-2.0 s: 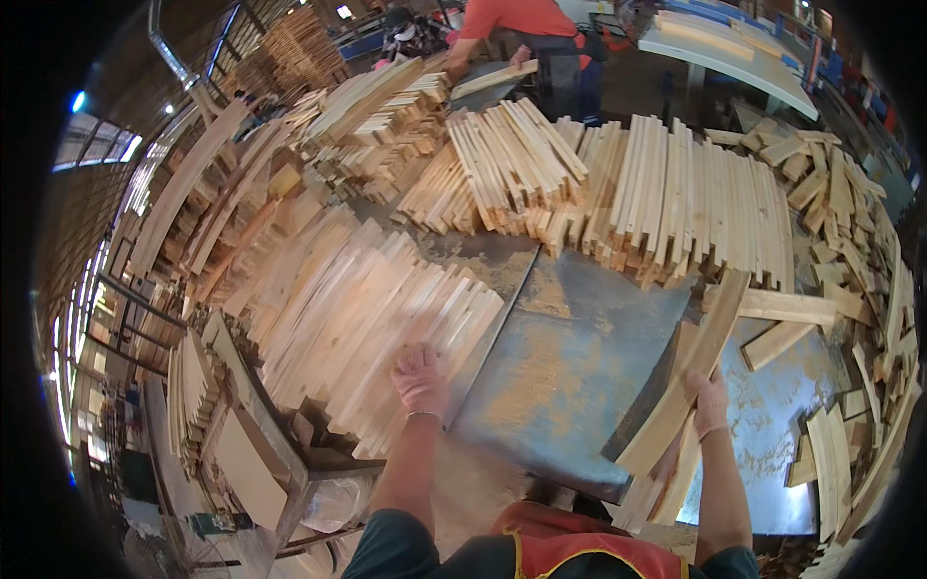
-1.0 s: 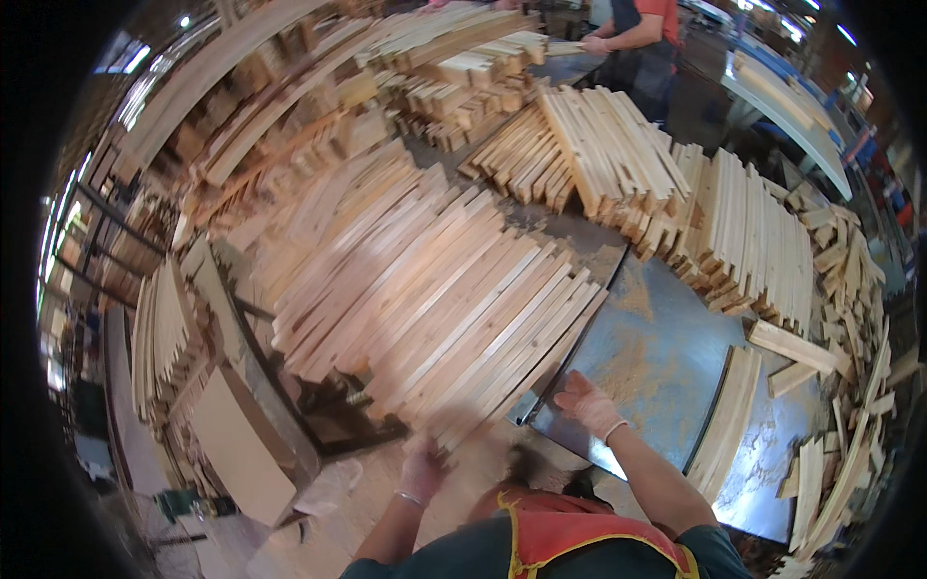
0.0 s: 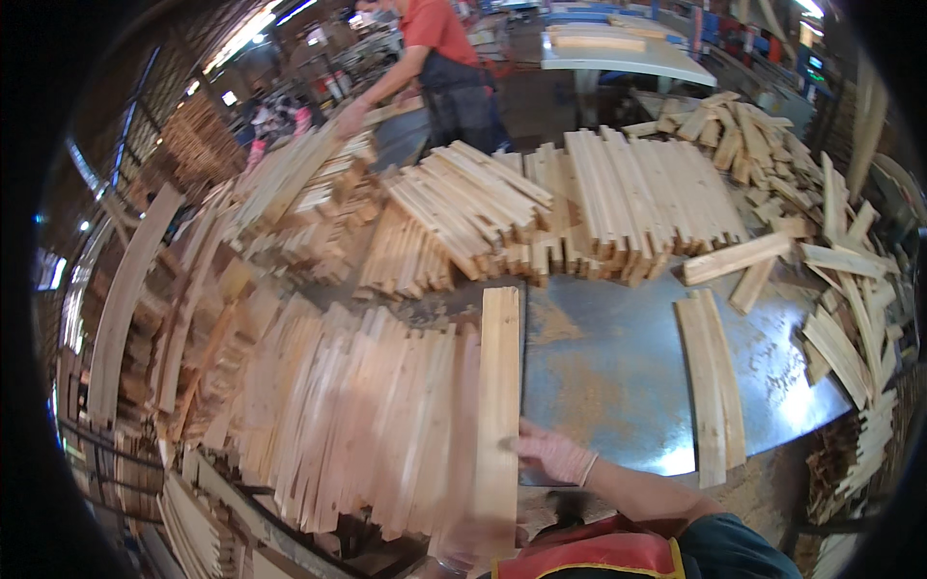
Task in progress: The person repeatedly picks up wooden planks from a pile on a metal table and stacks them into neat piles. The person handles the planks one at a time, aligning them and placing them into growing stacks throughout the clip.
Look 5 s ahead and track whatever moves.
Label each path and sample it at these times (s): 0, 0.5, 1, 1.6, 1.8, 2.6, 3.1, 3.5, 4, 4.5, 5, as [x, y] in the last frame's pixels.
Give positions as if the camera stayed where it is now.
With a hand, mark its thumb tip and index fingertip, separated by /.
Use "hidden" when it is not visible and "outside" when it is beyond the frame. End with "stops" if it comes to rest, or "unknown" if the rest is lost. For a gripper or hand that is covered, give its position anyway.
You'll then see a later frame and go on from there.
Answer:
wide wooden plank: [498, 420] [739, 374] [710, 406] [736, 415] [730, 417] [848, 457] [860, 481] [858, 478] hidden hidden hidden
pair of wooden planks: [711, 385] [711, 385] [715, 367] [590, 405] [507, 437] hidden hidden hidden hidden hidden hidden
pale wooden plank: hidden hidden hidden hidden hidden [843, 365] [846, 380] [850, 368] [793, 392] [731, 368] [722, 374]
left hand: [493, 533]/[519, 519] [591, 488]/[579, 453] [688, 427]/[686, 413] [573, 470]/[553, 465] [491, 493]/[468, 472] [747, 439]/[755, 405] [820, 391]/[826, 355] [828, 380]/[833, 353] [772, 410]/[765, 401] [704, 426]/[688, 407] [705, 432]/[688, 419]
right hand: [508, 450]/[499, 433] [737, 412]/[734, 403] [726, 428]/[709, 426] [747, 425]/[747, 411] [737, 439]/[735, 423] [831, 482]/[838, 471] [856, 488]/[856, 490] [857, 466]/[862, 471] [829, 441]/[834, 429] [777, 374]/[768, 364] [760, 280]/[751, 251]

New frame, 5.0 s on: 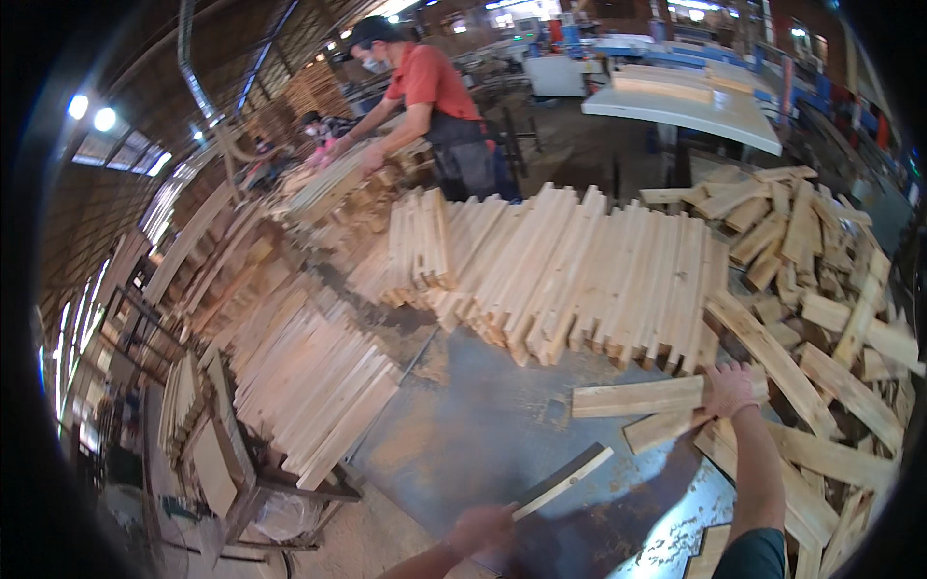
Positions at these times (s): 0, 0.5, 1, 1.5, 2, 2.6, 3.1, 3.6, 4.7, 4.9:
pale wooden plank: [550, 489] [468, 443] [446, 462] [484, 355] [499, 321] [468, 374] [457, 409] [424, 416] hidden hidden
pale wooden plank: [666, 394] [537, 437] [492, 453] [504, 366] [513, 326] [523, 402] [497, 423] [445, 421] hidden hidden
pair of yellowish wooden planks: [775, 485] [775, 485] [775, 485] [775, 485] [775, 485] [775, 485] [775, 485] [775, 485] [676, 523] [639, 523]
left hand: [512, 529]/[513, 508] [485, 486]/[482, 482] [463, 467]/[478, 452] [455, 347]/[456, 333] [470, 327]/[471, 308] [457, 439]/[454, 407] [439, 461]/[445, 446] [417, 458]/[411, 447] [570, 537]/[580, 495] [561, 541]/[573, 503]
right hand: [702, 412]/[712, 372] [531, 514]/[547, 502] [512, 451]/[503, 453] [531, 372]/[520, 382] [540, 342]/[541, 347] [497, 421]/[507, 424] [478, 441]/[490, 439] [403, 489]/[410, 478] [729, 535]/[731, 519] [668, 522]/[668, 502]

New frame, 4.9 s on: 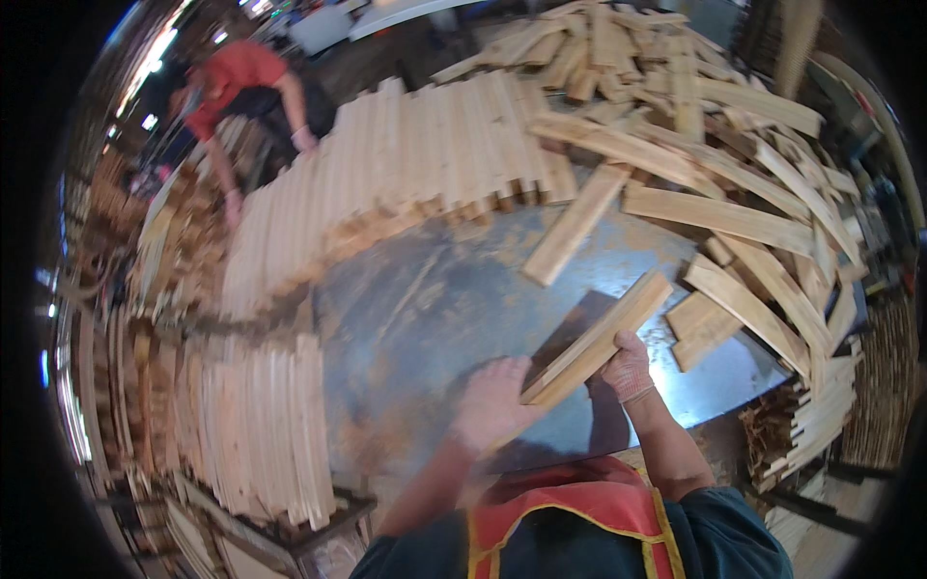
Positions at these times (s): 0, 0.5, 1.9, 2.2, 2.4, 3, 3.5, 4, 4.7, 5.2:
pair of yellowish wooden planks: [594, 347] [324, 409] [314, 434] [314, 434] [314, 434] hidden hidden hidden hidden hidden
wooden plank: [575, 224] [575, 224] [559, 263] [508, 353] [480, 360] [335, 437] [335, 432] hidden hidden hidden
wooden plank: hidden hidden hidden [685, 213] [661, 223] [432, 389] [344, 421] hidden hidden hidden
bundle of wooden planks: hidden hidden hidden hidden hidden hidden [303, 446] [315, 450] [331, 427] [324, 422]
left hand: [537, 407]/[521, 366] [348, 447]/[327, 430] [538, 337]/[509, 299] [523, 382]/[495, 343] [493, 402]/[488, 378] [352, 465]/[326, 445] [326, 491]/[303, 483] [273, 502]/[274, 500] [354, 502]/[350, 494] [310, 429]/[312, 427]
right hand: [622, 334]/[609, 318] [507, 380]/[509, 363] [580, 257]/[587, 260] [706, 237]/[703, 197] [689, 249]/[680, 205] [412, 353]/[425, 355] [361, 437]/[357, 424] [343, 451]/[353, 432] [358, 440]/[378, 418] [354, 400]/[374, 381]

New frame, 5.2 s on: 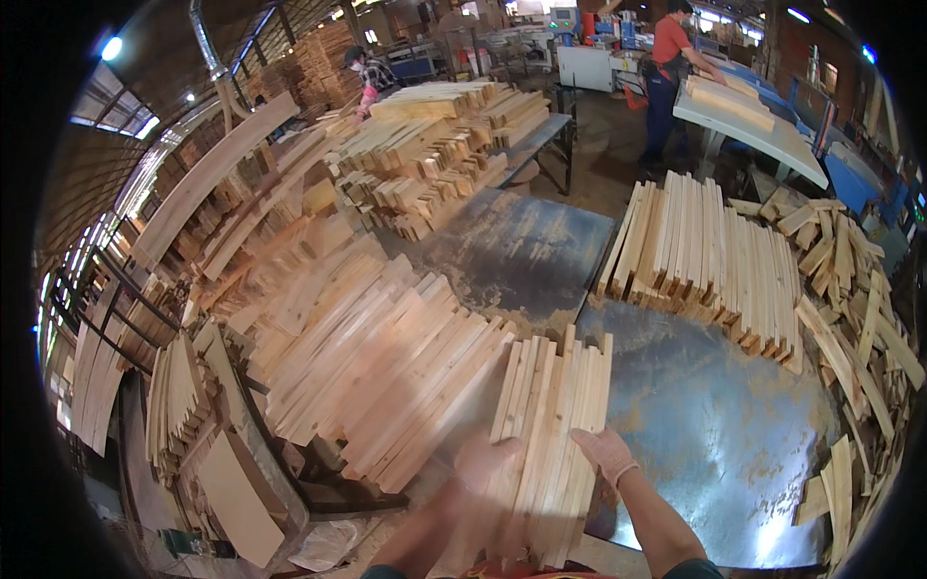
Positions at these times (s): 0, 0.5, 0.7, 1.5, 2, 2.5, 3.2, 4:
bundle of wooden planks: [547, 441] [691, 304] [610, 436] [582, 444] [550, 298] [564, 230] [573, 224] [573, 224]
narrow wooden plank: hidden hidden hidden hidden hidden hidden [519, 229] [526, 355]
narrow wooden plank: hidden hidden hidden hidden hidden hidden [546, 221] [537, 290]
left hand: [522, 440]/[504, 434] [593, 384]/[546, 321] [547, 455]/[539, 415] [545, 488]/[526, 465] [521, 346]/[519, 331] [542, 240]/[543, 235] [532, 238]/[535, 231] [528, 366]/[516, 345]
right hand: [576, 435]/[591, 427] [697, 382]/[717, 345] [663, 463]/[675, 438] [596, 486]/[614, 475] [579, 333]/[590, 322] [576, 257]/[600, 256] [551, 247]/[552, 250] [589, 441]/[600, 401]

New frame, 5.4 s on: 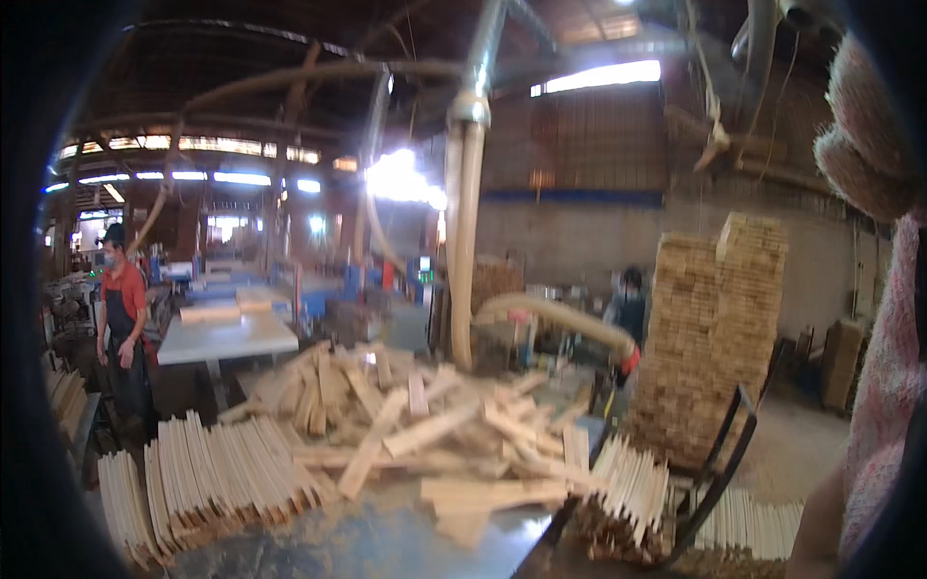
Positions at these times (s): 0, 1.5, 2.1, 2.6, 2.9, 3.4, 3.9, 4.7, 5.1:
pale wooden planks: hidden [489, 528] outside outside outside outside outside hidden hidden
broad wooden planks: hidden hidden [481, 531] [450, 571] [431, 574] outside outside hidden hidden
left hand: outside [496, 540]/[475, 525] outside outside outside outside outside unknown
right hand: [583, 509]/[616, 323] [577, 483]/[590, 478] [483, 574]/[487, 566] outside outside outside outside unknown

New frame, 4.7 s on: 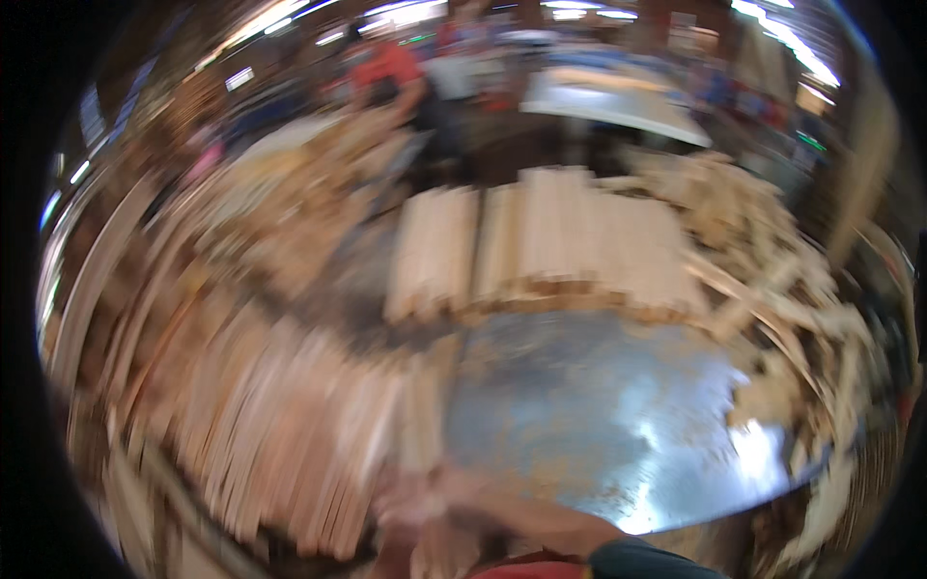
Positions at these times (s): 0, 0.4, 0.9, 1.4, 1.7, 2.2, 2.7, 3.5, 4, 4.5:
loose bunch of wooden planks: hidden [781, 391] [781, 391] [776, 397] [787, 401] [796, 406] [782, 422] [580, 456] [648, 464] [648, 464]
wooden plank: hidden hidden hidden hidden hidden hidden hidden [512, 453] [478, 454] [539, 467]
long wooden plank: hidden hidden hidden hidden hidden hidden hidden [672, 422] [654, 420] [682, 438]
left hand: [421, 484]/[417, 477] [452, 472]/[443, 456] [675, 466]/[670, 439] [821, 341]/[807, 324] [825, 346]/[809, 339] [811, 365]/[802, 344] [750, 428]/[742, 407] [487, 511]/[467, 491] [482, 460]/[477, 455] [530, 507]/[527, 502]
right hand: [424, 497]/[424, 490] [483, 489]/[475, 479] [813, 464]/[806, 467] [827, 436]/[817, 439] [841, 413]/[830, 409] [826, 418]/[816, 415] [772, 468]/[770, 460] [569, 502]/[567, 497] [638, 437]/[640, 437] [668, 462]/[680, 438]

